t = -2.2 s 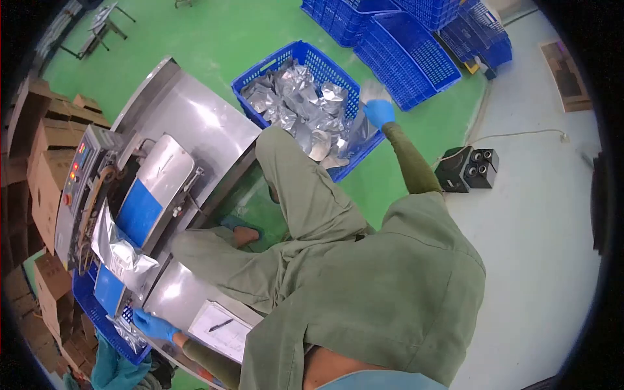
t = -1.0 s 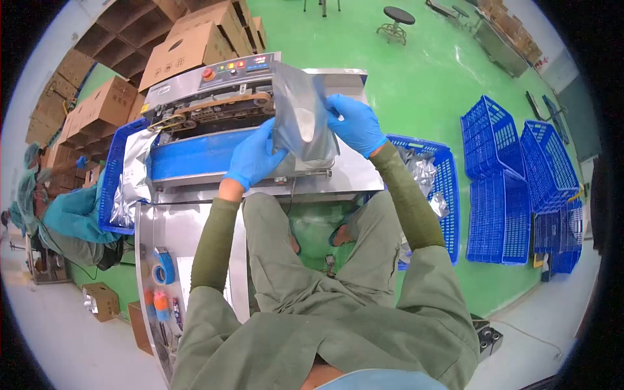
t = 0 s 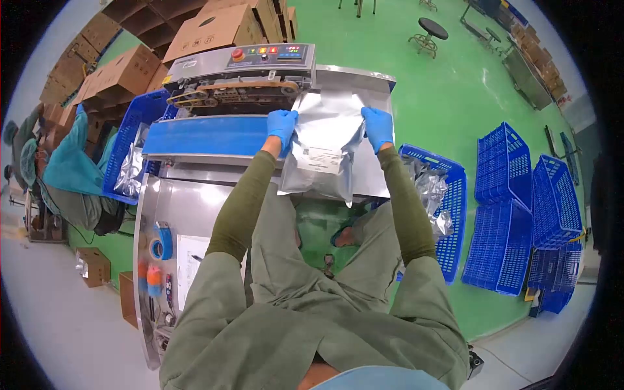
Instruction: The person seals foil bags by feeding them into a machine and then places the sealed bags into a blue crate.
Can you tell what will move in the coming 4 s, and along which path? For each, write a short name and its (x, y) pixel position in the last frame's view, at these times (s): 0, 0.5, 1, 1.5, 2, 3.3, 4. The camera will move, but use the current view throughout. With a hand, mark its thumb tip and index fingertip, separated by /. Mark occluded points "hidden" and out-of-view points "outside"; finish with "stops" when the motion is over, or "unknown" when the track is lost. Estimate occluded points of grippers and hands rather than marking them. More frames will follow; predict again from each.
silver foil bag: (324, 146) (250, 141) (168, 141) (168, 141) (168, 141) hidden hidden
silver foil bag: hidden (453, 218) (441, 220) (465, 209) (378, 98) (319, 142) (169, 134)
left hand: (295, 111)/(295, 119) (245, 109)/(249, 109) (172, 208)/(172, 212) (221, 190)/(220, 188) (346, 147)/(332, 110) (290, 113)/(288, 118) (194, 157)/(190, 153)
right hand: (364, 109)/(362, 117) (314, 102)/(318, 103) (439, 221)/(444, 222) (461, 206)/(462, 212) (368, 145)/(373, 138) (353, 106)/(354, 114) (420, 189)/(420, 185)

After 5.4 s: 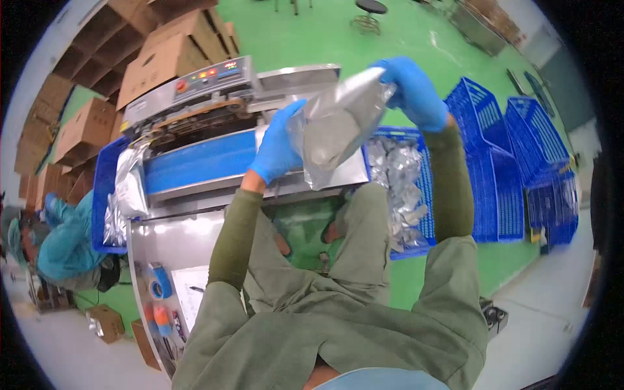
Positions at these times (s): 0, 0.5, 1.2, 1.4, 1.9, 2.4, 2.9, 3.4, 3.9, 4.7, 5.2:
silver foil bag: (336, 127) (263, 120) (287, 138) (285, 147) (203, 167) (130, 193) (130, 193) (130, 193) (130, 193) hidden hidden
silver foil bag: hidden hidden hidden hidden (419, 149) (409, 154) (430, 148) (336, 79) (274, 107) (279, 128) (258, 152)
left hand: (318, 152)/(301, 110) (242, 144)/(233, 123) (242, 121)/(243, 125) (244, 125)/(245, 131) (196, 140)/(198, 145) (176, 237)/(176, 245) (187, 247)/(187, 251) (327, 135)/(302, 98) (274, 150)/(267, 128) (241, 115)/(243, 125) (223, 130)/(226, 133)
right hand: (380, 75)/(372, 72) (282, 111)/(282, 104) (309, 100)/(309, 105) (302, 103)/(304, 110) (275, 104)/(276, 109) (408, 155)/(411, 159) (432, 144)/(434, 151) (355, 89)/(366, 95) (316, 99)/(314, 80) (320, 94)/(318, 98) (281, 118)/(284, 115)

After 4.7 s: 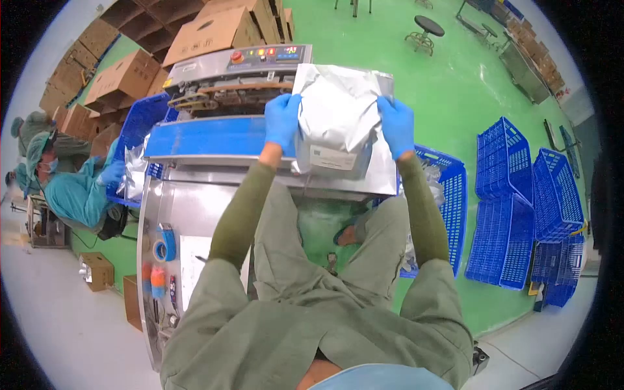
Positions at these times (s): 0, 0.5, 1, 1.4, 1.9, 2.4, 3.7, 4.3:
silver foil bag: (337, 122) (302, 140) (292, 126) (292, 126) (292, 126) (292, 126) hidden hidden
silver foil bag: hidden hidden hidden (405, 167) (433, 109) (323, 109) (307, 138) (224, 147)
left hand: (297, 100)/(297, 110) (270, 110)/(271, 114) (201, 161)/(201, 162) (194, 234)/(196, 239) (291, 175)/(288, 166) (323, 145)/(314, 122) (279, 106)/(279, 113) (193, 185)/(194, 188)
right hand: (378, 100)/(374, 103) (329, 113)/(333, 111) (405, 126)/(403, 127) (413, 166)/(414, 168) (441, 114)/(445, 119) (371, 110)/(380, 85) (339, 101)/(340, 108) (414, 146)/(414, 148)

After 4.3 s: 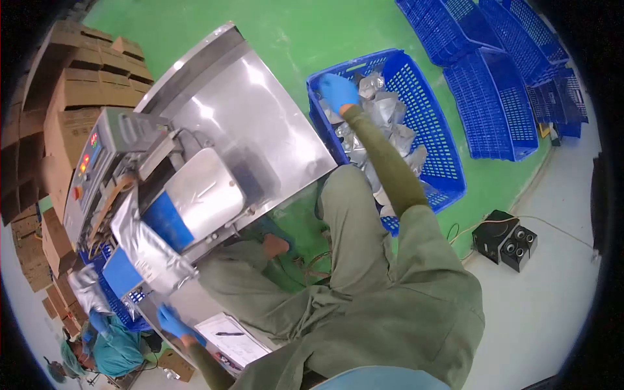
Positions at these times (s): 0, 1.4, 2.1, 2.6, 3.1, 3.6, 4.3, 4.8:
silver foil bag: (333, 109) (187, 144) (189, 154) (216, 168) (166, 220) (125, 269) stops
silver foil bag: hidden hidden hidden hidden (335, 125) (340, 108) (70, 378) (115, 311)
left hand: (160, 305)/(164, 302) (179, 238)/(160, 218) (120, 268)/(114, 260) (144, 199)/(152, 199) (127, 251)/(133, 246) (184, 322)/(189, 319) (210, 222)/(160, 197) (177, 246)/(154, 227)
right hand: (317, 85)/(320, 86) (125, 202)/(127, 195) (169, 201)/(165, 188) (180, 147)/(191, 148) (194, 129)/(200, 130) (341, 125)/(345, 125) (136, 343)/(136, 347) (129, 223)/(126, 200)

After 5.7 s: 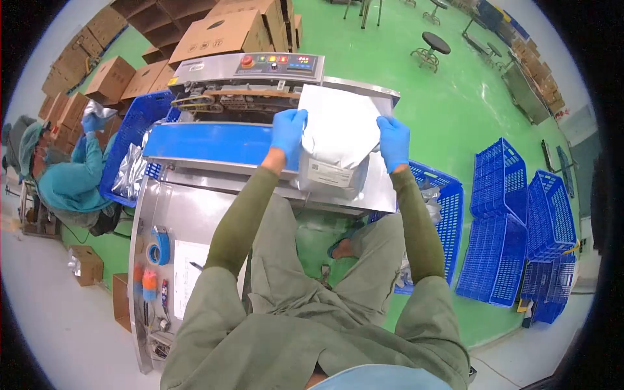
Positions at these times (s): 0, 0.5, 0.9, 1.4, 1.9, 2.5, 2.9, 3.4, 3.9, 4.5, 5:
silver foil bag: (336, 138) (312, 148) (341, 147) (341, 147) (341, 147) (341, 147) (341, 147) hidden hidden hidden hidden
silver foil bag: hidden hidden (425, 201) (414, 212) (462, 125) (342, 124) (341, 147) (326, 155) (282, 146) (146, 140) (146, 140)
left hand: (305, 114)/(308, 121) (284, 118)/(285, 124) (198, 139)/(204, 141) (160, 205)/(159, 206) (384, 171)/(372, 137) (305, 136)/(304, 122) (299, 125)/(299, 118) (300, 121)/(300, 127) (245, 114)/(246, 117) (206, 213)/(203, 213) (200, 234)/(200, 233)
right hand: (380, 118)/(374, 124) (347, 117)/(343, 121) (392, 141)/(390, 142) (407, 208)/(409, 209) (401, 127)/(406, 123) (363, 129)/(369, 126) (380, 142)/(381, 135) (364, 125)/(359, 132) (307, 102)/(305, 113) (390, 225)/(392, 226) (393, 231)/(394, 232)

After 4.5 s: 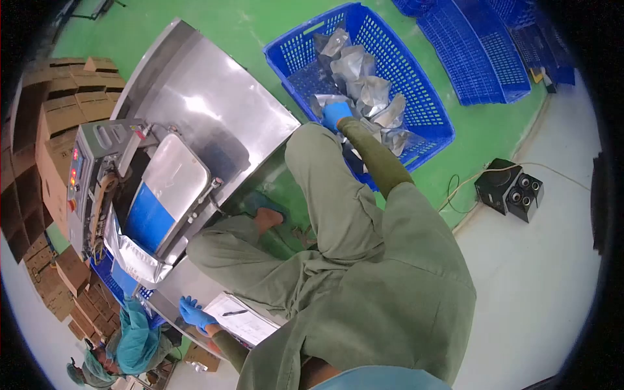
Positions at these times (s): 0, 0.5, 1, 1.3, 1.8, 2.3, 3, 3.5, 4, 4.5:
silver foil bag: (330, 105) (331, 107) (258, 144) hidden (96, 297) (120, 321) (140, 245) (132, 302) stops
silver foil bag: hidden hidden hidden hidden hidden hidden hidden (338, 141) (344, 112) (295, 137)
left hand: (182, 300)/(183, 297) (198, 308)/(199, 303) (182, 278)/(182, 271) (171, 191)/(115, 188) (155, 235)/(129, 217) (115, 261)/(107, 261) (127, 196)/(132, 196) (142, 274)/(137, 276) (219, 317)/(223, 316) (234, 233)/(199, 219)
right hand: (324, 119)/(328, 116) (332, 122)/(337, 119) (263, 103)/(273, 96) (98, 297)/(90, 306) (111, 197)/(107, 185) (129, 191)/(116, 188) (149, 135)/(153, 132) (193, 151)/(192, 148) (331, 119)/(336, 118) (285, 99)/(271, 88)

